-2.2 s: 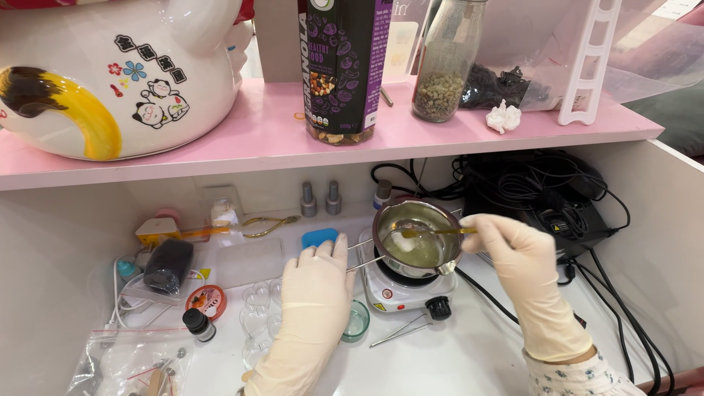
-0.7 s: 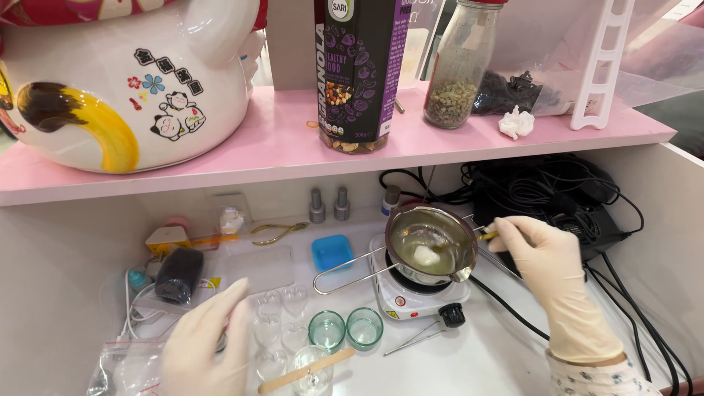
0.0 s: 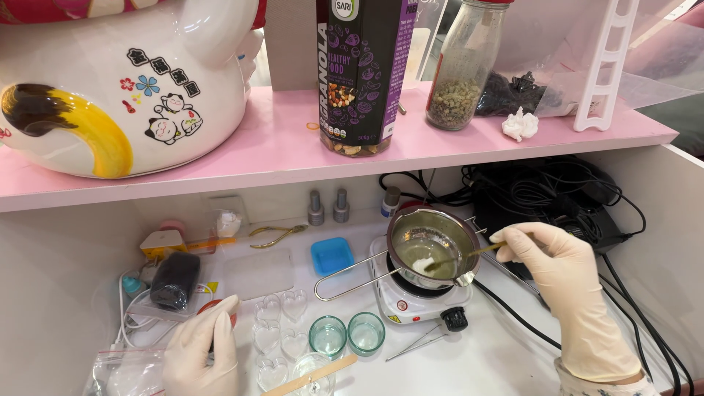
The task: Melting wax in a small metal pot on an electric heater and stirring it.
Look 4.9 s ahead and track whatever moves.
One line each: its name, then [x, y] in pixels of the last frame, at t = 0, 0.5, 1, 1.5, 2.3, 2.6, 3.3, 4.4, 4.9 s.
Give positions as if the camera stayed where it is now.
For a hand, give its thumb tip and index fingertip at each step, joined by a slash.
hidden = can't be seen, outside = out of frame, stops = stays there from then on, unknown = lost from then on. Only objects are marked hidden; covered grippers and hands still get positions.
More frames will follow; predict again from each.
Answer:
gold stirring spoon: [464, 257] [464, 235] [465, 243] [460, 243] [472, 261] [474, 255] [462, 252] [457, 246] [469, 257]
left hand: [228, 322]/[230, 306] [228, 313]/[230, 295] [224, 298]/[229, 281] [228, 299]/[231, 284] [241, 299]/[241, 287] stops
right hand: [509, 236]/[500, 238] [506, 239]/[503, 228] [503, 245]/[493, 240] [509, 251]/[502, 243] [517, 256]/[512, 253] [517, 254]/[511, 252] [495, 254]/[492, 249] [492, 260]/[488, 253] [501, 253]/[499, 247]

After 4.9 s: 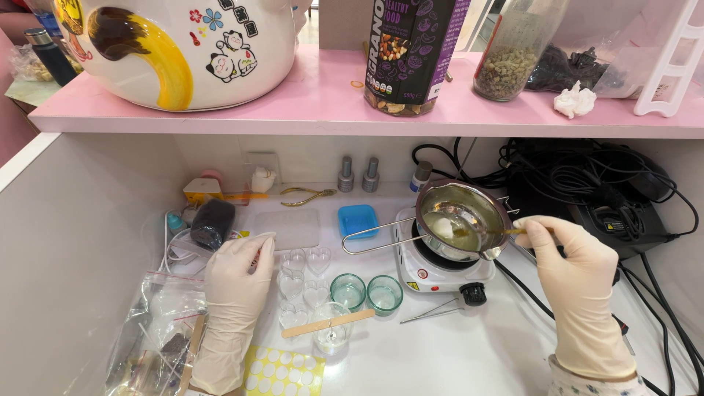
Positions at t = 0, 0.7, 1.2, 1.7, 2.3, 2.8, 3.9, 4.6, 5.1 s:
gold stirring spoon: [493, 231] [481, 218] [489, 229] [481, 241] stops
right hand: [529, 227]/[527, 221] [516, 226]/[514, 214] [514, 234]/[509, 223] [509, 285]/[511, 234] [465, 296]/[478, 307] [459, 300]/[480, 308] [466, 296]/[482, 319] [457, 300]/[484, 314] [496, 287]/[509, 228]

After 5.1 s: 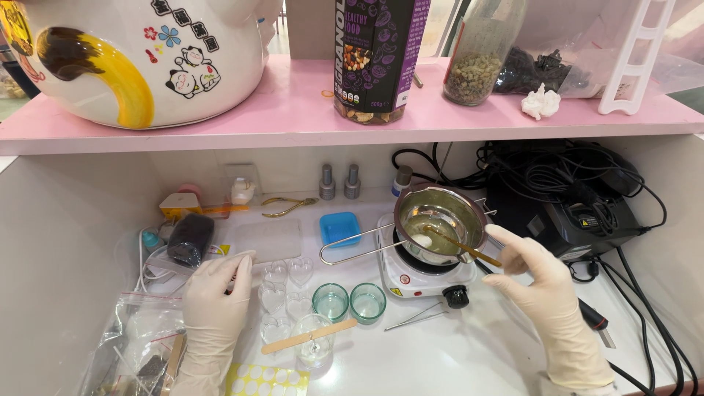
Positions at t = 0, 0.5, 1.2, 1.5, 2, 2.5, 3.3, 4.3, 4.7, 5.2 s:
gold stirring spoon: [462, 245] [463, 218] [469, 215] [486, 220] [470, 228] [460, 229] [483, 234] [459, 212] [488, 236] [479, 227]
right hand: [481, 289]/[491, 231] [489, 225]/[484, 212] [498, 213]/[490, 206] [528, 206]/[522, 202] [497, 223]/[494, 217] [494, 225]/[492, 218] [513, 224]/[508, 218] [488, 213]/[482, 202] [523, 210]/[513, 212] [515, 207]/[505, 209]

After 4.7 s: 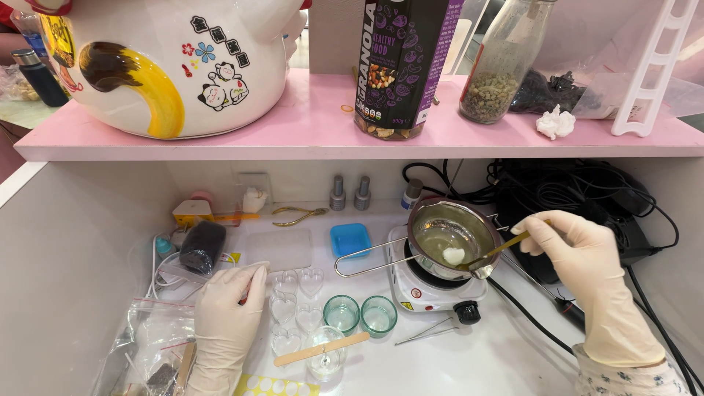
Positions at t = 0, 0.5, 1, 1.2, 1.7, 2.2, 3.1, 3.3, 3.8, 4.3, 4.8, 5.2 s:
gold stirring spoon: [497, 250] [488, 241] [475, 239] [471, 224] [475, 245] [487, 253] [489, 231] [490, 241] [499, 237] [473, 239] [491, 232] [479, 251]
left hand: [261, 276]/[264, 267] [260, 276]/[263, 267] [261, 277]/[264, 267] [261, 278]/[263, 267] [261, 277]/[264, 267] [263, 262]/[268, 245] [292, 209]/[291, 193] [287, 203]/[290, 190] [276, 208]/[280, 200] [278, 214]/[283, 206] stops
right hand: [533, 226]/[522, 227] [525, 223]/[515, 224] [516, 228]/[504, 226] [513, 223]/[503, 216] [515, 230]/[505, 229] [522, 237]/[511, 236] [531, 224]/[522, 219] [531, 228]/[522, 227] [537, 227]/[531, 223] [528, 224]/[513, 225] [533, 228]/[526, 221] [523, 233]/[511, 235]

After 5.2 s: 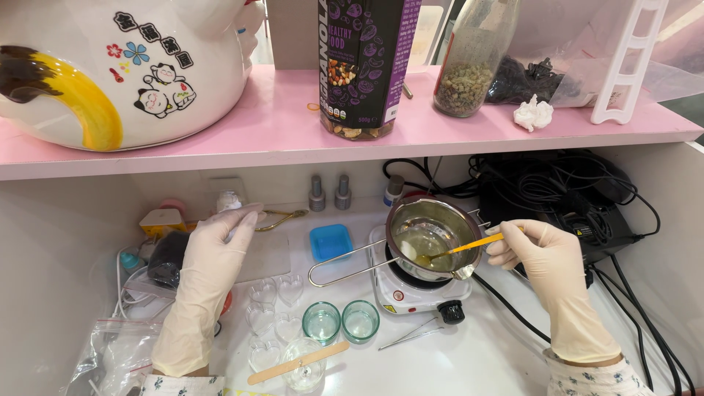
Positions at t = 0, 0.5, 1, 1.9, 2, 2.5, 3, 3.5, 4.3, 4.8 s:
gold stirring spoon: [464, 247] [449, 240] [471, 236] [452, 246] [452, 244] [463, 259] stops
metal tweezers: [408, 337] [408, 337] [408, 337] [408, 337] [408, 337] [408, 337] [408, 337] [408, 337] [431, 352] [406, 253]
left hand: [256, 220]/[261, 212] [256, 221]/[263, 214] [256, 221]/[261, 212] [253, 219]/[266, 213] [255, 219]/[266, 213] [310, 230]/[312, 226] [412, 240]/[412, 240] [411, 296]/[408, 284] [411, 364]/[411, 351] [404, 257]/[384, 259]
right hand: [507, 227]/[496, 229] [497, 223]/[484, 226] [522, 224]/[506, 216] [495, 227]/[483, 230] [494, 225]/[480, 227] [510, 245]/[493, 245] stops

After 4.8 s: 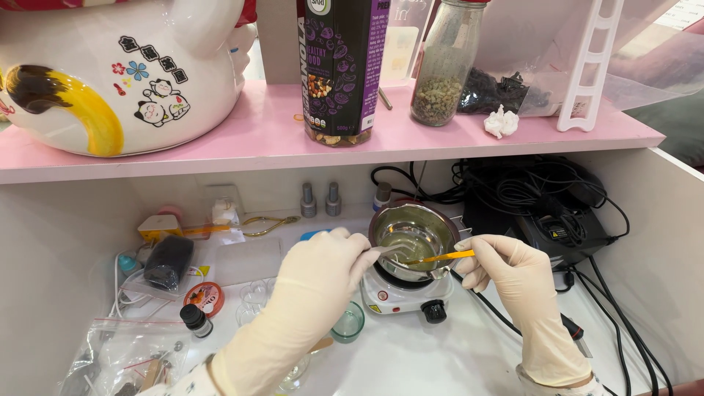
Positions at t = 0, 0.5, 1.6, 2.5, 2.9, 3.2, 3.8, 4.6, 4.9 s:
gold stirring spoon: [438, 259] [440, 259] [437, 261] [439, 252] [430, 253] [439, 250] [424, 255] [434, 265] [449, 246]
metal tweezers: [381, 251] [373, 248] [389, 219] [387, 212] [385, 208] [382, 202] [382, 217] [379, 204] [368, 201]
left hand: [377, 253]/[360, 256] [368, 256]/[378, 248] [400, 227]/[388, 231] [392, 216]/[391, 217] [391, 211]/[392, 211] [391, 203]/[392, 199] [392, 218]/[391, 214] [381, 194]/[383, 187] [365, 188]/[369, 188]
right hand: [477, 244]/[463, 247] [479, 245]/[464, 247] [477, 248]/[464, 250] [482, 243]/[468, 238] [467, 251]/[457, 242] [477, 248]/[468, 238] [463, 263]/[456, 253] [462, 266]/[458, 256] [475, 258]/[472, 244]

